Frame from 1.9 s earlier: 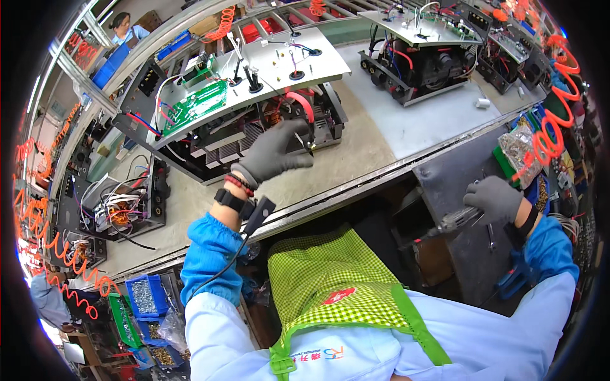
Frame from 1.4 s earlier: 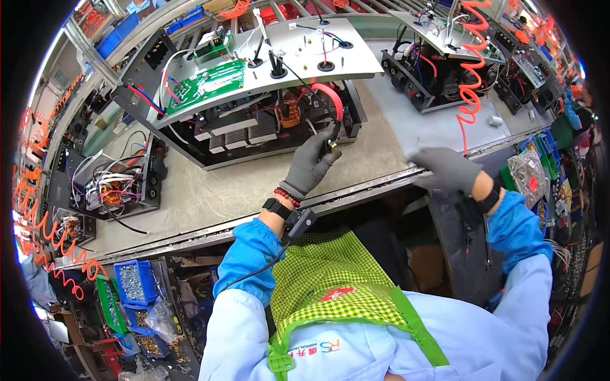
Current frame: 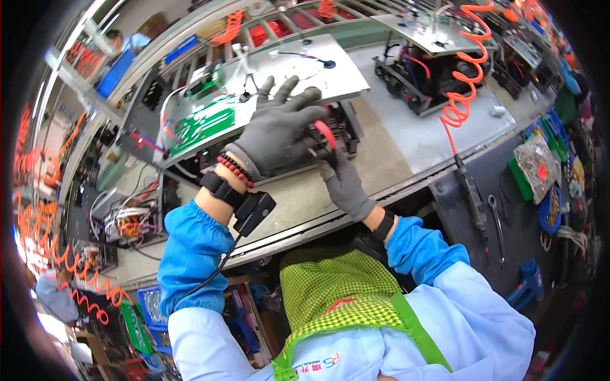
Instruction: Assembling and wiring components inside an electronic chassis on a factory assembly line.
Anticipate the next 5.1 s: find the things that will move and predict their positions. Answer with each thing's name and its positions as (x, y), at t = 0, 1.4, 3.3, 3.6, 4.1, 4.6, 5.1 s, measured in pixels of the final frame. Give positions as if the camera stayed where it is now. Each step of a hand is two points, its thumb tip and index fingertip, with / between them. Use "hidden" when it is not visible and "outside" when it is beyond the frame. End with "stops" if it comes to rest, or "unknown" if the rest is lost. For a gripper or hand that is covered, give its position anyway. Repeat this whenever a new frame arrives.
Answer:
blue heat gun: (527, 283) (534, 266) (432, 242) (431, 241) (432, 242) (431, 239) (426, 236)
left hand: (312, 130)/(321, 111) (302, 122)/(309, 100) (381, 214)/(408, 232) (375, 209)/(403, 231) (388, 215)/(407, 244) (395, 217)/(407, 238) (395, 222)/(405, 231)
right hand: (322, 163)/(325, 150) (512, 271)/(515, 269) (433, 278)/(400, 256) (433, 277)/(399, 257) (434, 274)/(402, 250) (434, 270)/(401, 254) (434, 267)/(405, 241)

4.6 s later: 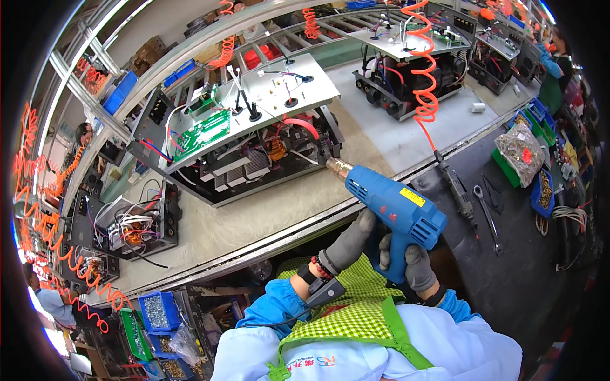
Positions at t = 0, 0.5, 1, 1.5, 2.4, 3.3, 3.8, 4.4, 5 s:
left hand: (371, 206)/(389, 228) (373, 212)/(388, 223) (379, 211)/(392, 223) (380, 210)/(391, 223) (386, 217)/(394, 222) (389, 222)/(394, 219) (387, 220)/(393, 221) (387, 219)/(392, 218) (386, 219)/(388, 213)

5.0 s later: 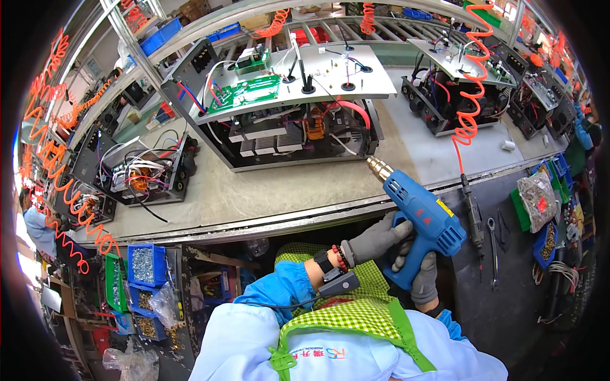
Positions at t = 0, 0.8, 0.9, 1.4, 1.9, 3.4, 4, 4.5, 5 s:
blue heat gun: (425, 215) (516, 248) (536, 274) (518, 311) (519, 296) stops
left hand: (410, 224)/(409, 220) (315, 157)/(331, 136) (291, 107)/(307, 88) (336, 107)/(341, 99) (324, 112)/(334, 100) (325, 108)/(330, 80) (328, 109)/(330, 79) (345, 84)/(368, 67) (331, 78)/(331, 76)
right hand: (436, 256)/(405, 248) (496, 287)/(476, 269) (507, 296)/(503, 276) (501, 313)/(515, 315) (362, 139)/(345, 138) (360, 117)/(356, 114) (382, 122)/(384, 106) (368, 140)/(360, 132) (367, 129)/(362, 118)

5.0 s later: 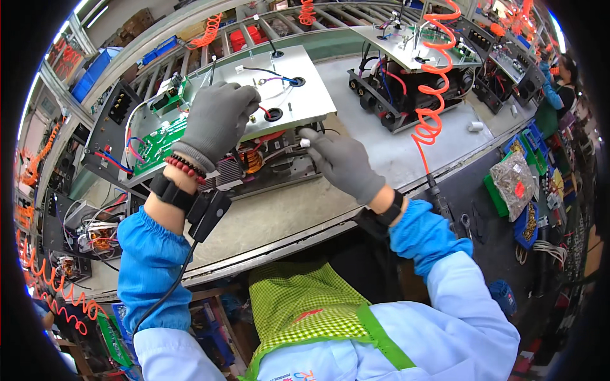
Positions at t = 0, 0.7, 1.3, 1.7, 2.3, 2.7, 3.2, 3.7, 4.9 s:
black electronic chassis with silver top plate and green circuit boards: (219, 131) (219, 131) (219, 131) (248, 134) (260, 114) (234, 159) (234, 163) (232, 145) (235, 141)
left hand: (254, 104)/(254, 100) (255, 110)/(260, 102) (240, 115)/(228, 92) (238, 221)/(230, 210) (233, 167)/(228, 162) (202, 234)/(194, 232) (255, 239)/(228, 240) (236, 226)/(232, 213) (194, 263)/(194, 239)
right hand: (308, 155)/(300, 143) (285, 129)/(282, 127) (353, 115)/(360, 99) (322, 117)/(314, 117) (391, 156)/(379, 154) (233, 194)/(226, 184) (96, 209)/(96, 203) (334, 94)/(334, 87) (307, 183)/(297, 177)

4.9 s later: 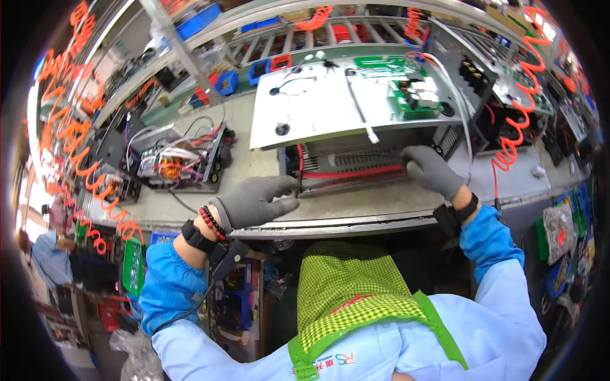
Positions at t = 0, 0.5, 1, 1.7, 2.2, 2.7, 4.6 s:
left hand: (296, 204)/(298, 185) (409, 188)/(418, 165) (362, 161)/(363, 159) (351, 183)/(356, 177) (405, 179)/(402, 165) (446, 101)/(432, 91) (326, 180)/(331, 176)
right hand: (411, 170)/(403, 162) (445, 204)/(432, 194) (419, 179)/(422, 164) (386, 214)/(386, 208) (435, 172)/(427, 164) (421, 144)/(418, 133) (334, 192)/(323, 204)

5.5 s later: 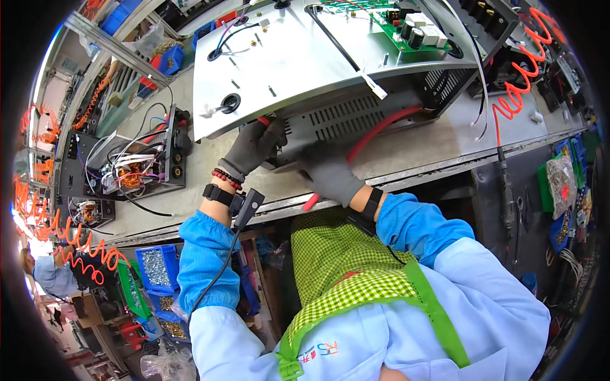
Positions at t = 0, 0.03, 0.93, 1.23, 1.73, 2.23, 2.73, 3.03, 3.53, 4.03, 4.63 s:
small brass nut: hidden hidden hidden hidden hidden hidden hidden hidden hidden (205, 283) (272, 164)
left hand: (278, 123)/(279, 139) (278, 123)/(280, 139) (266, 130)/(265, 132) (270, 219)/(257, 202) (209, 341)/(205, 337) (211, 336)/(206, 333) (214, 328)/(213, 329) (216, 327)/(214, 327) (210, 332)/(210, 331) (206, 292)/(202, 280) (214, 193)/(214, 176)
right hand: (300, 171)/(300, 158) (302, 173)/(302, 160) (304, 163)/(309, 157) (313, 153)/(315, 145) (236, 234)/(220, 231) (235, 301)/(228, 298) (249, 320)/(241, 317) (251, 316)/(243, 313) (256, 320)/(245, 318) (214, 283)/(205, 277) (270, 168)/(269, 158)

